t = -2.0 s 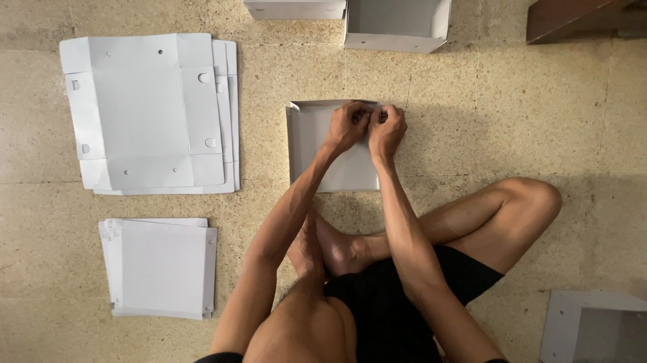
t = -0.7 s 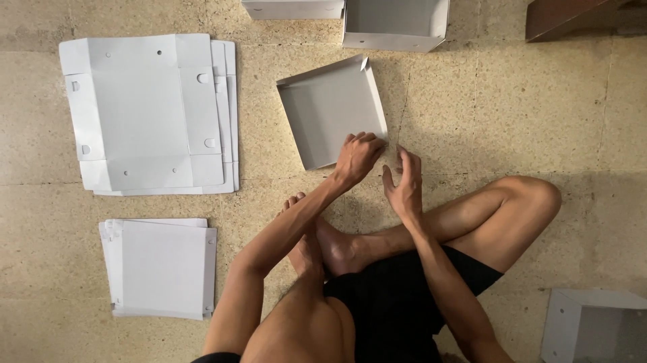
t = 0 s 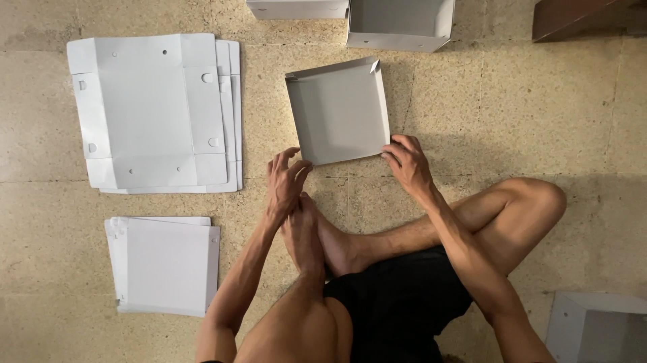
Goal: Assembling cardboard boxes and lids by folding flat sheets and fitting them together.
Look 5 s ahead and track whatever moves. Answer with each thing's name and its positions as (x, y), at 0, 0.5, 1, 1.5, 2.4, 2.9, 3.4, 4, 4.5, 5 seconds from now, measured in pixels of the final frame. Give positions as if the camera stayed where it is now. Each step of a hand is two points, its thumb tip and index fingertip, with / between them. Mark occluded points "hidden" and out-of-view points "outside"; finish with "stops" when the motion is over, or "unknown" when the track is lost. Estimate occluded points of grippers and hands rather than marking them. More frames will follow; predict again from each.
shallow white cardboard lid with gray interior: (338, 111) (341, 112) (340, 113) (339, 113) (340, 111) (343, 109) (330, 124) (337, 117) (347, 115) (343, 121)
left hand: (312, 167)/(310, 165) (312, 164)/(309, 164) (312, 165)/(310, 164) (313, 164)/(309, 164) (312, 162)/(308, 164) (308, 160)/(308, 155) (295, 156)/(263, 142) (300, 144)/(278, 123) (314, 156)/(301, 147) (321, 177)/(315, 186)
right hand: (384, 154)/(384, 151) (384, 156)/(385, 158) (383, 158)/(383, 157) (384, 154)/(384, 156) (384, 154)/(384, 156) (382, 155)/(382, 156) (344, 206)/(337, 184) (402, 152)/(414, 132) (406, 159)/(416, 144) (398, 148)/(400, 148)

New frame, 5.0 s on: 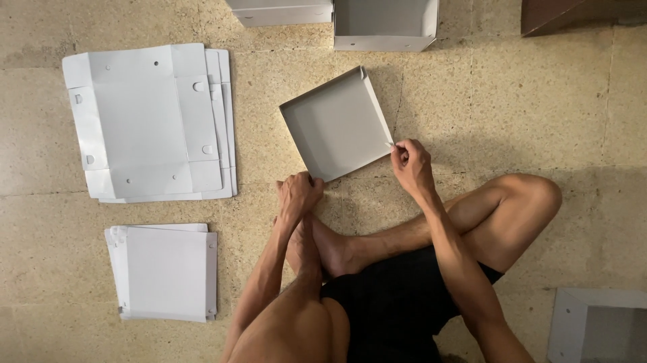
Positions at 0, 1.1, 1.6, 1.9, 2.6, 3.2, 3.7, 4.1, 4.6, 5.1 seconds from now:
shallow white cardboard lid with gray interior: (338, 125) (345, 142) (346, 142) (345, 142) (345, 142) (345, 143) (346, 143) (342, 143) (341, 143) (339, 139)
left hand: (317, 182)/(312, 191) (310, 186)/(303, 196) (310, 186)/(303, 195) (309, 186)/(303, 196) (308, 212)/(306, 203) (305, 213)/(305, 203) (307, 216)/(307, 205) (358, 186)/(358, 184) (382, 196)/(377, 181) (380, 187)/(373, 179)
right hand: (394, 150)/(396, 150) (388, 174)/(395, 183) (388, 174)/(395, 181) (387, 174)/(395, 181) (390, 171)/(397, 179) (390, 171)/(396, 181) (391, 172)/(398, 182) (390, 173)/(394, 183) (387, 177)/(390, 182) (385, 174)/(385, 180)

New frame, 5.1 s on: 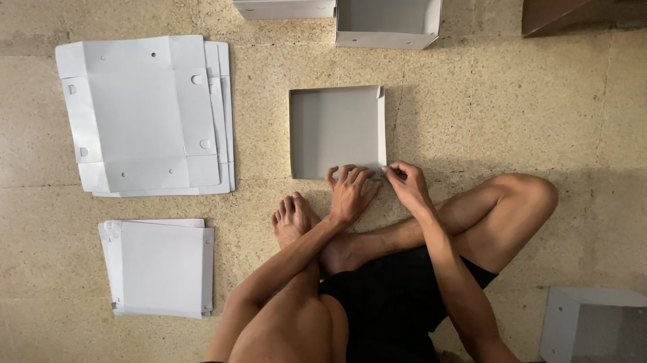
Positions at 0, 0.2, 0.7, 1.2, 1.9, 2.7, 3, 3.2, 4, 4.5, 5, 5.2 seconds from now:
left hand: (379, 182)/(372, 173) (374, 180)/(372, 172) (370, 175)/(372, 169) (369, 174)/(374, 168) (369, 174)/(373, 168) (369, 176)/(375, 168) (368, 174)/(373, 168) stops
right hand: (384, 169)/(383, 175) (382, 169)/(380, 174) (380, 169)/(376, 174) (379, 167)/(377, 172) (380, 167)/(377, 172) (378, 169)/(376, 177) (376, 167)/(375, 175) stops

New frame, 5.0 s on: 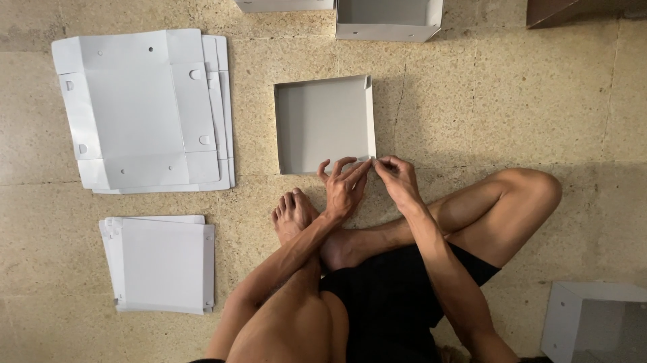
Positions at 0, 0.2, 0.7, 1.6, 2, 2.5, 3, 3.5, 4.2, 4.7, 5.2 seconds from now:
shallow white cardboard lid with gray interior: (326, 124) (325, 124) (319, 124) (313, 122) (313, 123) (328, 132) (326, 133) (350, 142) stops
left hand: (364, 169)/(372, 159) (365, 169)/(371, 161) (361, 166)/(358, 167) (352, 169)/(355, 166) (353, 169)/(356, 164) (365, 180)/(369, 172) (345, 171)/(351, 161) (311, 186)/(302, 196) (311, 183)/(304, 190) stops
right hand: (371, 161)/(370, 167) (374, 160)/(371, 168) (362, 161)/(362, 166) (357, 160)/(356, 165) (360, 164)/(357, 170) (372, 174)/(372, 180) (368, 175)/(373, 187) (396, 180)/(402, 190) stops

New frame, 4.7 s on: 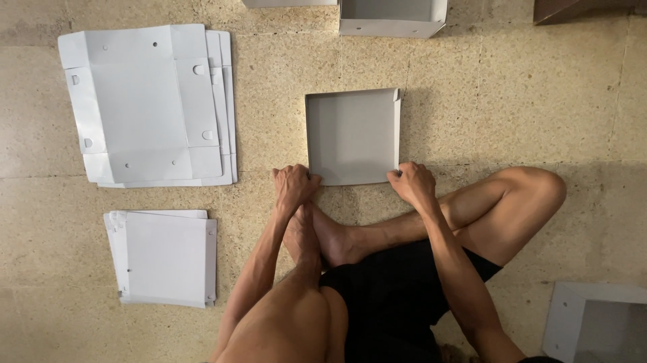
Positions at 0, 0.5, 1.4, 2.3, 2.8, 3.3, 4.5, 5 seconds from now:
left hand: (314, 178)/(307, 185) (315, 177)/(308, 186) (320, 188)/(309, 165) (311, 177)/(305, 184) (312, 172)/(307, 178) (312, 175)/(307, 180) (312, 171)/(307, 181) (378, 104)/(376, 100)
right hand: (396, 175)/(403, 187) (395, 177)/(401, 187) (390, 178)/(399, 163) (395, 177)/(403, 188) (393, 175)/(400, 186) (393, 175)/(398, 185) (396, 170)/(402, 186) (415, 120)/(411, 128)

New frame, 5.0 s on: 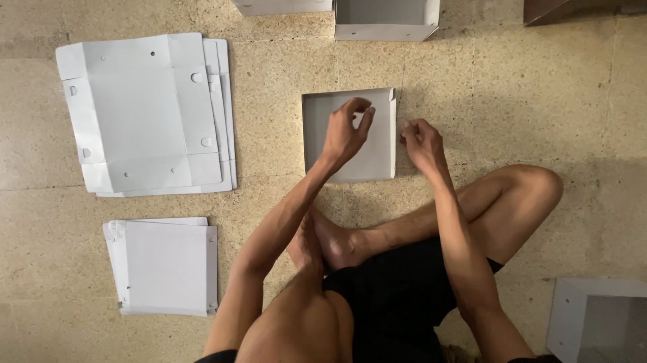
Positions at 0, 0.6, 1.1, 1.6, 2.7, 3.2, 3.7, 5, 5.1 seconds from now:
shallow white cardboard lid with gray interior: (349, 136) (344, 137) (345, 139) (342, 139) (340, 139) (339, 140) (346, 141) (345, 148) (345, 150)
left hand: (371, 109)/(369, 106) (389, 94)/(385, 96) (383, 100)/(386, 97) (380, 102)/(384, 97) (383, 109)/(385, 100) (380, 110)/(384, 101) (314, 111)/(305, 99) (303, 117)/(297, 120) (301, 116)/(297, 120)
right hand: (408, 124)/(405, 132) (395, 95)/(389, 98) (389, 94)/(388, 99) (392, 96)/(388, 101) (393, 98)/(386, 104) (387, 97)/(386, 102) (385, 101)/(388, 105) (384, 107)/(387, 109) (385, 107)/(390, 110)

